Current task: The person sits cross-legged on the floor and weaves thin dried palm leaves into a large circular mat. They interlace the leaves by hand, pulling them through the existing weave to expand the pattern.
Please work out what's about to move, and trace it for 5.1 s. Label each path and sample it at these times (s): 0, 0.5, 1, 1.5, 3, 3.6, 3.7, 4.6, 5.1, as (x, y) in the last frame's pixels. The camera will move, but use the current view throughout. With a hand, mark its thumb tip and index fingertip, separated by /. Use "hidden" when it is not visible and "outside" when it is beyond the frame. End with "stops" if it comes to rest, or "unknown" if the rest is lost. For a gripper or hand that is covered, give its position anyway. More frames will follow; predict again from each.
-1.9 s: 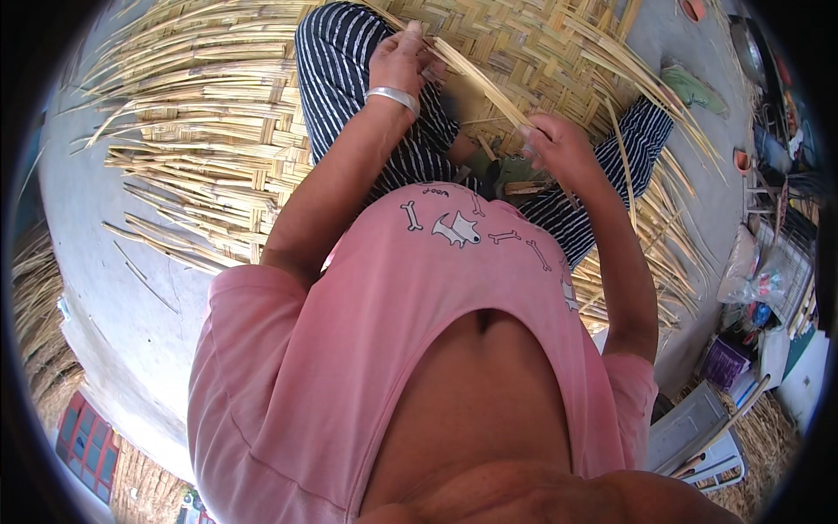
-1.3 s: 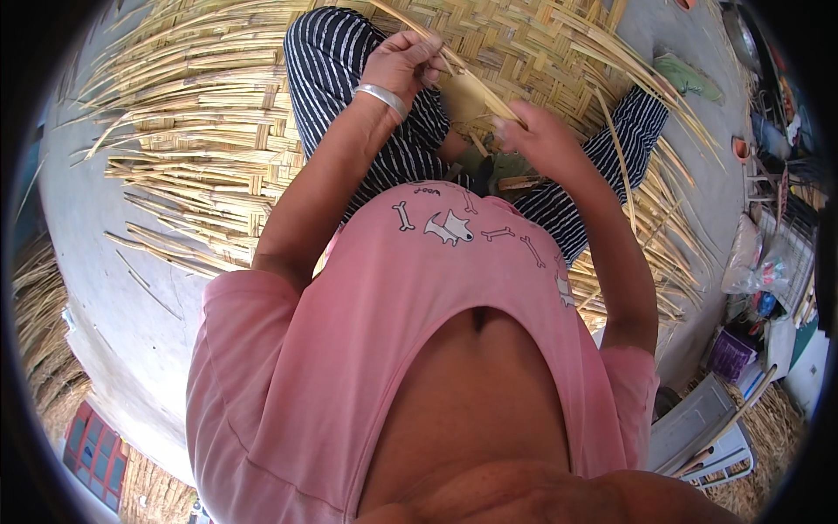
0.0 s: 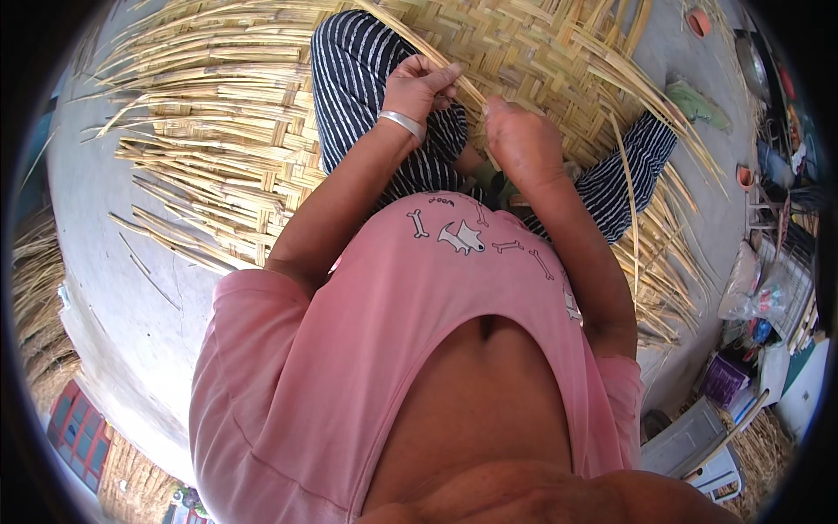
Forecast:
long dried palm leaf strip: (469, 89) (466, 86) (467, 87) (452, 47) (416, 77) (428, 92) (429, 92) (426, 108) (436, 115)
left hand: (455, 66)/(440, 72) (440, 60)/(446, 58) (449, 58)/(453, 58) (411, 5)/(409, 15) (307, 16)/(307, 22) (320, 29)/(312, 35) (323, 31)/(312, 39) (319, 45)/(314, 49) (314, 44)/(314, 52)
right hand: (493, 116)/(496, 113) (478, 98)/(472, 105) (476, 100)/(473, 110) (497, 94)/(502, 105) (528, 163)/(528, 174) (536, 167)/(531, 158) (538, 167)/(532, 159) (541, 191)/(539, 187) (566, 213)/(565, 209)

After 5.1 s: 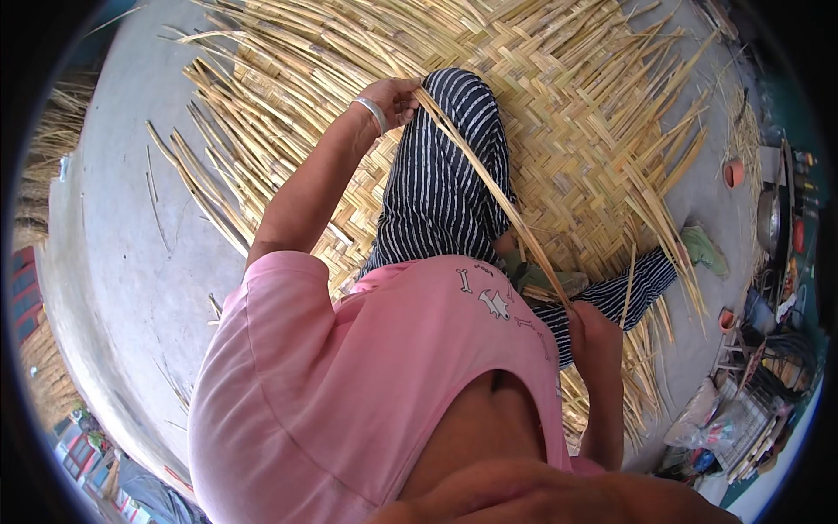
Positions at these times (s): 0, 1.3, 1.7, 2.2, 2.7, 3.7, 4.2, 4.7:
long dried palm leaf strip: (500, 196) (504, 208) (502, 200) (503, 198) (500, 190) (720, 216) (629, 123) (598, 116)
left hand: (421, 80)/(418, 87) (414, 85)/(407, 82) (401, 72)/(390, 74) (377, 56)/(369, 57) (349, 40)/(344, 39) outside/(481, 0) (503, 11)/(496, 6) (513, 7)/(509, 4)
right hand: (571, 315)/(572, 311) (586, 359)/(587, 355) (595, 358)/(596, 353) (603, 367)/(605, 359) (609, 360)/(610, 349) (688, 257)/(683, 259) (616, 146)/(611, 149) (584, 135)/(576, 140)

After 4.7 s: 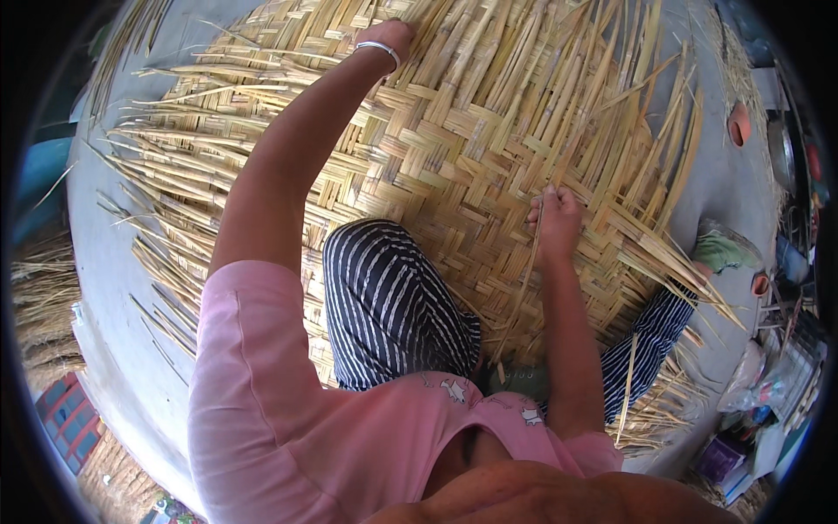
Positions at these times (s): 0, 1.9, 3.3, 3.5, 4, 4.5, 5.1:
long dried palm leaf strip: (560, 151) (562, 93) hidden hidden hidden hidden hidden
short thin palm leaf strip: hidden hidden (456, 59) (470, 64) (509, 108) (497, 125) (484, 143)
left hand: (404, 38)/(399, 34) outside (354, 23)/(347, 29) (355, 26)/(351, 28) (353, 33)/(356, 32) (349, 30)/(352, 29) (349, 27)/(353, 27)
right hand: (549, 186)/(541, 195) (541, 132)/(539, 127) (445, 50)/(451, 48) (457, 56)/(457, 53) (472, 76)/(475, 91) (471, 94)/(476, 96) (465, 115)/(472, 125)

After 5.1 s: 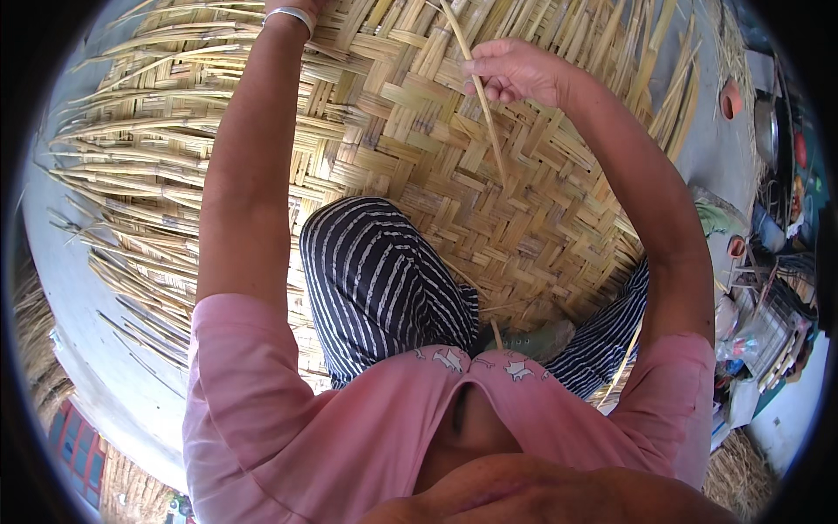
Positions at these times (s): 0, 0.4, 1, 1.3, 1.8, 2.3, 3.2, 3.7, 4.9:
short thin palm leaf strip: (482, 98) (493, 82) (502, 90) (501, 87) (508, 90) (512, 92) (512, 80) (519, 79) (501, 41)
left hand: outside outside (464, 28)/(470, 35) (472, 31)/(470, 33) (480, 31)/(472, 36) (477, 34)/(469, 35) (488, 32)/(481, 35) (488, 33)/(481, 34) outside
right hand: (461, 66)/(467, 76) (469, 59)/(475, 69) (474, 48)/(484, 64) (478, 51)/(487, 67) (482, 53)/(493, 62) (500, 68)/(501, 78) (515, 63)/(524, 63) (508, 62)/(518, 66) (515, 50)/(518, 61)

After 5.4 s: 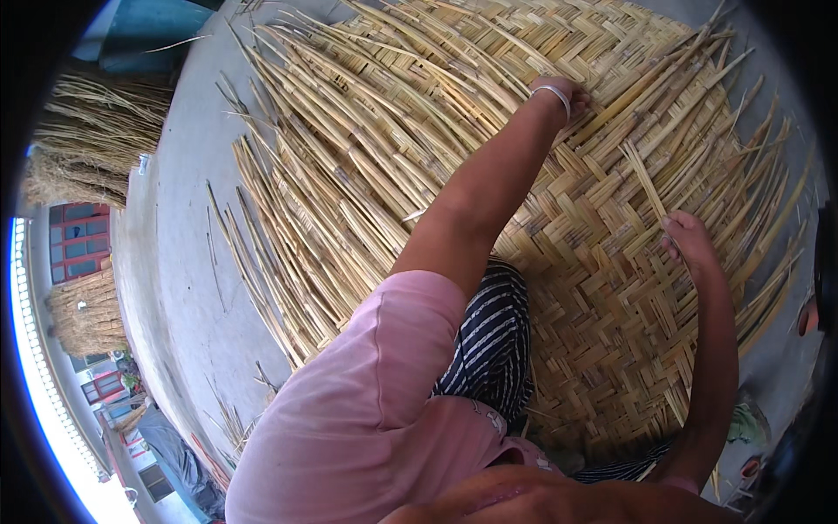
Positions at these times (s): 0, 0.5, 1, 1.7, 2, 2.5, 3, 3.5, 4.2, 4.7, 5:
short thin palm leaf strip: (655, 199) (667, 186) (642, 145) hidden hidden hidden hidden hidden (644, 205) (645, 157) hidden
left hand: (580, 86)/(580, 88) (594, 63)/(594, 68) (538, 13)/(538, 17) (521, 34)/(521, 35) (511, 44)/(520, 55) (505, 57)/(495, 49) (567, 138)/(572, 107) (561, 150)/(574, 127) (621, 186)/(623, 178) (636, 177)/(624, 161) (632, 163)/(619, 160)
right hand: (666, 218)/(661, 225) (679, 206)/(676, 217) (641, 148)/(639, 155) (614, 162)/(615, 164) (614, 163)/(622, 170) (609, 160)/(614, 162) (605, 156)/(615, 167) (606, 162)/(610, 166) (650, 219)/(646, 213) (668, 158)/(662, 170) (665, 145)/(662, 153)

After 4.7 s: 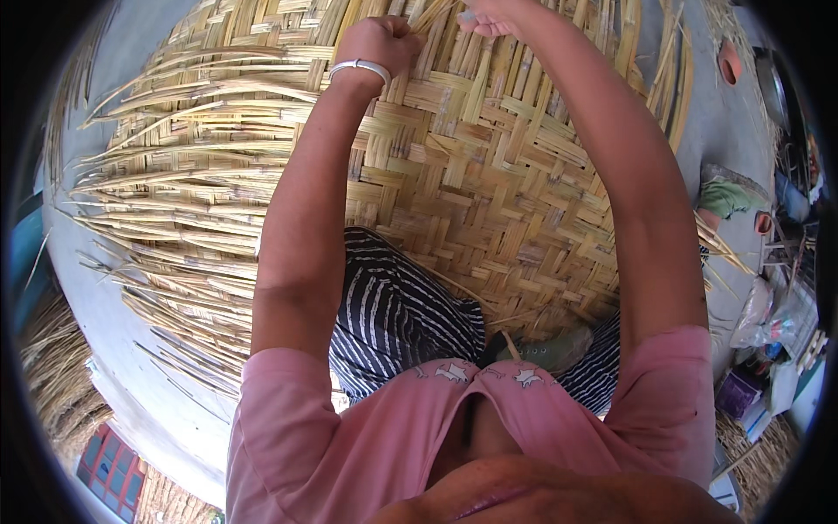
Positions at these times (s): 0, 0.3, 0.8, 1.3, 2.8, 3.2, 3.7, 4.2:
short thin palm leaf strip: (429, 16) hidden hidden hidden (475, 32) (478, 25) (488, 20) (471, 32)
left hand: (428, 42)/(409, 36) (416, 32)/(403, 40) (410, 27)/(397, 30) (413, 27)/(396, 31) (458, 32)/(436, 14) (447, 8)/(448, 0) (457, 23)/(460, 17) (453, 42)/(462, 32)
right hand: outside/(462, 14) outside (452, 15)/(465, 11) (444, 20)/(448, 24) (475, 32)/(471, 22) (476, 23)/(477, 11) (482, 26)/(480, 19) (481, 18)/(476, 15)

